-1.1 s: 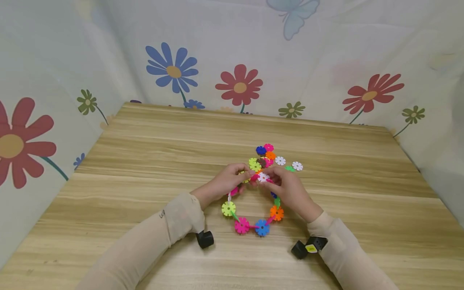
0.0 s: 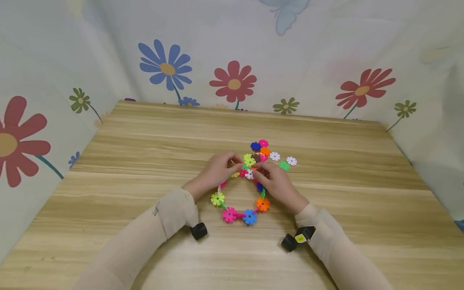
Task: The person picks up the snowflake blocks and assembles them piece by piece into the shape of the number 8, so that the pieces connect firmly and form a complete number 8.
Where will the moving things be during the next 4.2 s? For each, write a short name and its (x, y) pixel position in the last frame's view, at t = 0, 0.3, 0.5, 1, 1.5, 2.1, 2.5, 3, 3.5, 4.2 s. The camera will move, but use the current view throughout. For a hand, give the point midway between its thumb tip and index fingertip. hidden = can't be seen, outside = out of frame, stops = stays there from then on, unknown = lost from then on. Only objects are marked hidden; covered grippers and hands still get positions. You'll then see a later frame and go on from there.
ring of multicolored snowflake blocks: (241, 195) (241, 194) (241, 194) (235, 191) (230, 177) (227, 170) stops
yellow snowflake block: (250, 163) (250, 163) (250, 163) hidden hidden hidden (268, 167) (272, 170) (249, 184) (245, 188)
green snowflake block: (246, 168) (246, 168) (246, 168) (252, 168) (259, 168) (264, 174) (266, 179) stops
lime yellow snowflake block: (247, 159) (247, 159) (247, 159) (247, 158) (262, 159) (262, 163) stops
left hand: (239, 164) (250, 185) (259, 210) (249, 210) (243, 192) (237, 186) stops
right hand: (247, 170) (255, 165) (253, 165) (243, 167) (255, 168) (258, 171) (266, 168) (268, 169) (248, 182) (243, 187)

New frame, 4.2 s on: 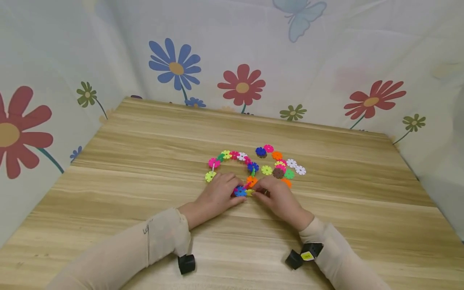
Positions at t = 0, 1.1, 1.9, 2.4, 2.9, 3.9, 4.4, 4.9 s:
orange snowflake block: (287, 184) (284, 184) (283, 184) (266, 192) (260, 196) (260, 193) stops
right hand: (248, 192) (273, 181) (277, 182) (261, 186) (254, 189) (255, 185) (253, 186) (255, 182)

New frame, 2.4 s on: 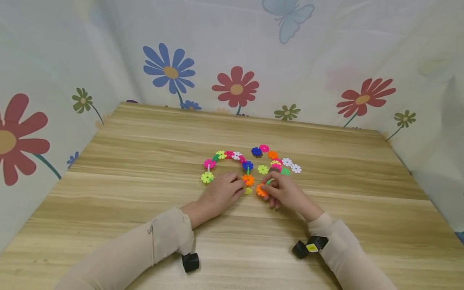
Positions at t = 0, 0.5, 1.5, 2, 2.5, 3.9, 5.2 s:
orange snowflake block: (262, 191) (255, 194) (256, 192) (254, 194) (253, 191) (252, 193) (249, 192)
right hand: (257, 185) (250, 189) (250, 184) (249, 186) (251, 181) (280, 172) (261, 183)

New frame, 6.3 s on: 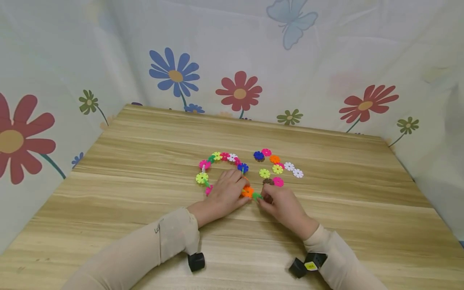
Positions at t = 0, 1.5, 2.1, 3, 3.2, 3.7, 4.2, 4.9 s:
ring of multicolored snowflake blocks: (223, 176) (220, 175) (219, 176) (219, 179) (219, 182) (220, 184) (219, 189) (231, 214)
yellow snowflake block: hidden hidden hidden hidden hidden (245, 191) (247, 192) (255, 198)
green snowflake block: (256, 196) (256, 194) (255, 193) (257, 188) (259, 186) (260, 185) stops
left hand: (245, 190) (244, 190) (244, 189) (243, 191) (247, 187) (236, 171) (222, 173) (221, 194)
right hand: (255, 199) (255, 198) (252, 196) (252, 191) (254, 188) (254, 188) (254, 186) (253, 183)

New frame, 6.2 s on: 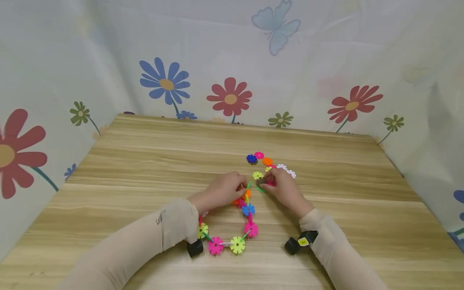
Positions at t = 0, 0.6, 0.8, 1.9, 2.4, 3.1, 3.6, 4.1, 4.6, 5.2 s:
ring of multicolored snowflake blocks: (226, 222) (225, 226) (224, 228) (225, 234) (226, 232) (226, 228) (226, 236) stops
yellow snowflake block: (247, 201) (245, 203) (245, 204) (244, 210) (244, 207) (244, 202) (239, 206) stops
orange snowflake block: (247, 193) (245, 197) (245, 198) (246, 203) (244, 201) (241, 194) (234, 198) stops
green snowflake block: (249, 185) (248, 186) (248, 187) (249, 190) (249, 188) (245, 184) (238, 189) stops
brown snowflake block: (261, 182) (254, 185) (254, 185) (252, 184) (251, 183) (248, 178) (244, 180) (240, 183) stops
green snowflake block: (261, 190) (261, 190) (261, 190) (261, 190) (261, 190) (261, 190) (261, 190) (261, 190) (261, 185) (252, 179)
left hand: (242, 189) (240, 192) (241, 192) (242, 194) (242, 193) (235, 190) (238, 179) stops
right hand: (257, 182) (250, 180) (250, 178) (248, 182) (246, 180) (246, 176) (240, 177) (253, 173) (256, 185) (250, 182)

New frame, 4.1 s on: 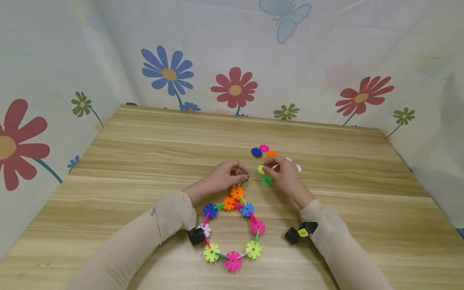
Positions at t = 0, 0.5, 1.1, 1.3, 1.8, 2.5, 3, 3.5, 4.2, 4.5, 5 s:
ring of multicolored snowflake blocks: (231, 231) (232, 233) (231, 233) (231, 233) (228, 240) stops
green snowflake block: (267, 180) (266, 179) (258, 174) (255, 176) (251, 179) stops
pink snowflake block: hidden (275, 177) hidden hidden hidden hidden hidden hidden (275, 177) (273, 177) (261, 176)
right hand: (258, 168) (261, 180) (255, 176) (253, 177) (248, 181) (246, 181) (245, 177) (260, 170) (271, 176) (270, 174) (257, 173)

